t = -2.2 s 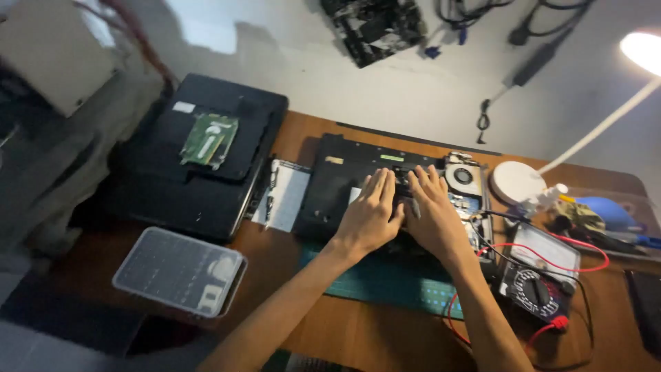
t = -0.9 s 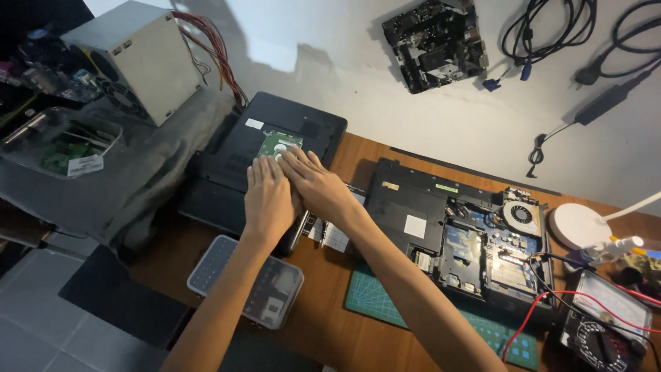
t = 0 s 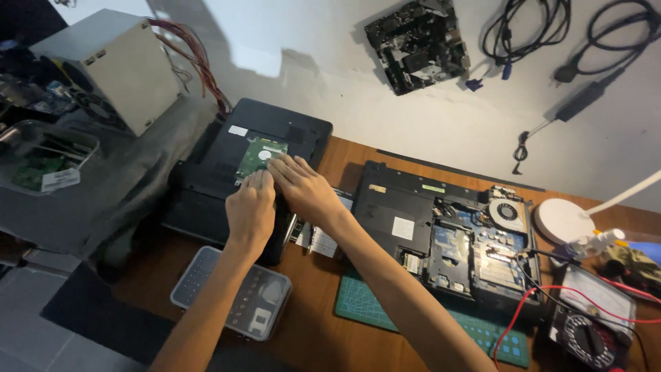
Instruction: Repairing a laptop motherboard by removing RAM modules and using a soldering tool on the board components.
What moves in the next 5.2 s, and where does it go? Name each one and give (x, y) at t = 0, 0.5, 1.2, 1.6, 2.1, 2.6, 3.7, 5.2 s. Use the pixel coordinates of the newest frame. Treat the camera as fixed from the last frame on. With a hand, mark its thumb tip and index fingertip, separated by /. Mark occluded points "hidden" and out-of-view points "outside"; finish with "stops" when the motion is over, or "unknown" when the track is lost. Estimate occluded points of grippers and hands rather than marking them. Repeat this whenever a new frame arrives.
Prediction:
green RAM module: hidden hidden (414, 219) (421, 223) (432, 228) stops
beige cloth: (629, 259) (629, 259) (629, 259) (629, 259) (629, 259) (629, 259) outside (529, 245)
left hand: (265, 185)/(265, 179) (382, 210)/(402, 212) (400, 228)/(407, 234) (455, 233)/(456, 217) (554, 263)/(560, 256) (606, 279)/(627, 283) (634, 281)/(649, 270) (519, 239)/(504, 251)
right hand: (276, 181)/(266, 168) (419, 217)/(407, 211) (447, 249)/(427, 225) (470, 245)/(464, 215) (562, 257)/(581, 234) (643, 290)/(656, 265) (657, 276)/(647, 265) (525, 240)/(536, 235)

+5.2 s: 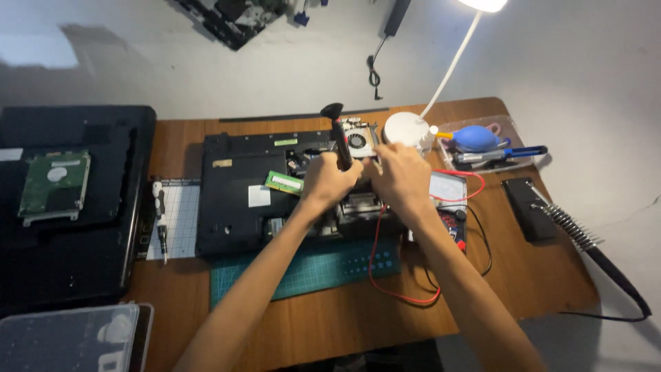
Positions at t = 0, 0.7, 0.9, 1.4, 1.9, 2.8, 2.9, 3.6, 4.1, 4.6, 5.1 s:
green RAM module: (285, 183) (285, 183) (285, 183) (285, 183) (285, 183) (286, 178) (278, 178) (271, 171) (285, 180) (282, 183) (281, 176)
black brush with red band: (340, 137) (376, 140) (411, 156) (459, 161) (423, 148) (319, 161) (320, 158) stops
beige cloth: (374, 165) (397, 180) (423, 159) (451, 145) (453, 150) (447, 150) stops
left hand: (360, 164)/(353, 179) (388, 167)/(391, 164) (420, 173)/(421, 180) (457, 182)/(463, 173) (424, 172)/(424, 168) (288, 183)/(290, 176) (285, 186)/(282, 173) (271, 162)/(280, 150) (284, 177)/(296, 171) (288, 176)/(295, 172) (288, 172)/(292, 176)
right hand: (367, 162)/(375, 154) (402, 164)/(393, 159) (419, 164)/(416, 163) (470, 151)/(465, 160) (472, 146)/(463, 143) (316, 144)/(322, 147) (322, 134)/(327, 143) (341, 127)/(330, 141) (340, 125)/(330, 141) (338, 126)/(329, 144) (337, 132)/(333, 147)

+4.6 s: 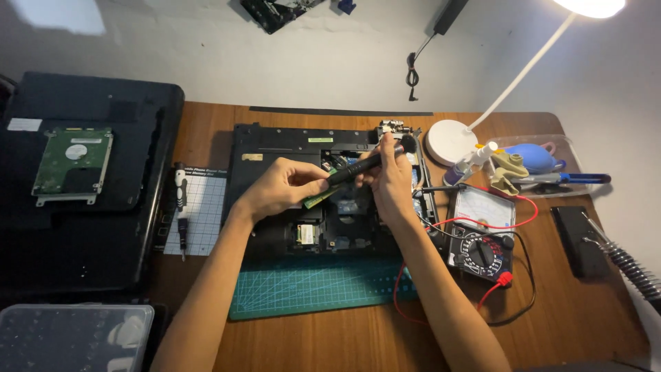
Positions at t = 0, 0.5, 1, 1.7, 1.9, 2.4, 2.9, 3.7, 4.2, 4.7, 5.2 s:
green RAM module: (322, 192) (321, 184) (330, 164) (329, 178) (327, 196) (334, 177) (320, 161) (324, 182) stops
black brush with red band: (369, 163) (368, 164) (360, 164) (367, 166) (372, 163) (398, 155) (389, 162) (385, 170) (380, 172) stops
left hand: (330, 185)/(337, 181) (330, 180)/(332, 184) (336, 184)/(332, 172) (344, 180)/(335, 184) (329, 168)/(320, 199) (339, 185)/(337, 183) (317, 169)/(325, 143) (324, 166)/(325, 168) (323, 177)/(327, 160) stops
right hand: (389, 134)/(375, 152) (385, 140)/(377, 155) (377, 143)/(371, 154) (352, 150)/(354, 169) (352, 156)/(354, 164) (387, 141)/(384, 151) (372, 145)/(371, 157) (362, 156)/(366, 163) (358, 160)/(362, 163) (352, 161)/(355, 166) (346, 161)/(349, 170)

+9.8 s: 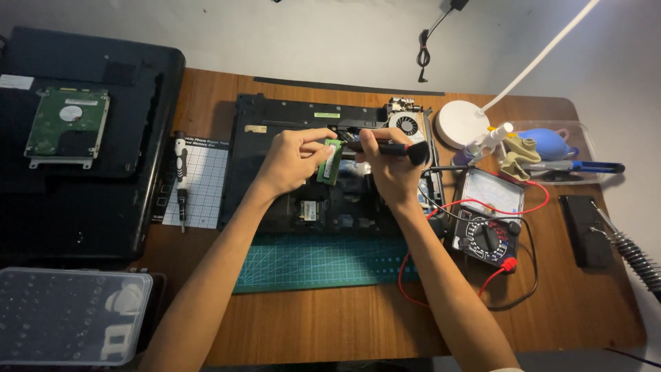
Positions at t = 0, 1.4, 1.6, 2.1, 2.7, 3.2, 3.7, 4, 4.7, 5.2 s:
green RAM module: (330, 162) (324, 147) (317, 139) (319, 146) (320, 147) (320, 146) (322, 146) (324, 147) (329, 152) (327, 155)
black brush with red band: (387, 149) (388, 154) (383, 154) (379, 155) (378, 153) (382, 153) (375, 158) (375, 158) (389, 151) (386, 152)
left hand: (327, 151)/(331, 136) (313, 130)/(316, 117) (305, 127)/(301, 118) (311, 134)/(312, 125) (312, 134)/(314, 127) (313, 134)/(315, 126) (320, 135)/(323, 122) (322, 134)/(326, 122) (325, 139)/(335, 128) (319, 135)/(337, 131)
right hand: (361, 131)/(360, 139) (359, 137)/(358, 145) (353, 143)/(357, 142) (344, 153)/(348, 146) (350, 143)/(354, 145) (355, 138)/(355, 142) (354, 144)/(352, 152) (350, 147)/(351, 158) (360, 130)/(363, 139) (359, 129)/(361, 139)

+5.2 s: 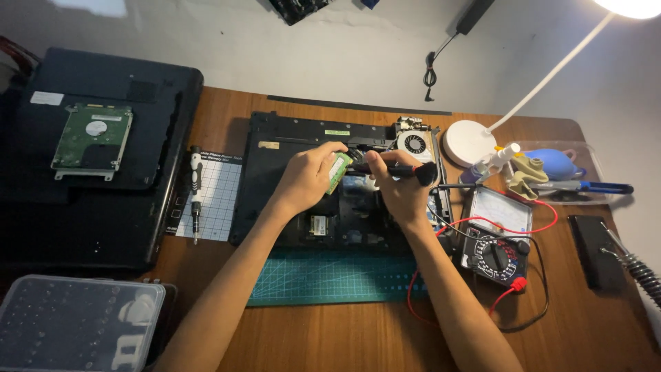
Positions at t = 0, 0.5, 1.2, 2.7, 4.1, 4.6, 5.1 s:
black brush with red band: (396, 170) (384, 182) (383, 181) (391, 169) (396, 176) (393, 175) (390, 178)
left hand: (331, 153)/(347, 149) (334, 157)/(347, 151) (335, 158)/(346, 150) (335, 160)/(346, 153) stops
right hand: (370, 148)/(371, 157) (350, 171)/(355, 183) (351, 170)/(355, 177) (366, 156)/(372, 159) (351, 173)/(358, 176) (350, 175)/(357, 177) (348, 183)/(353, 185)

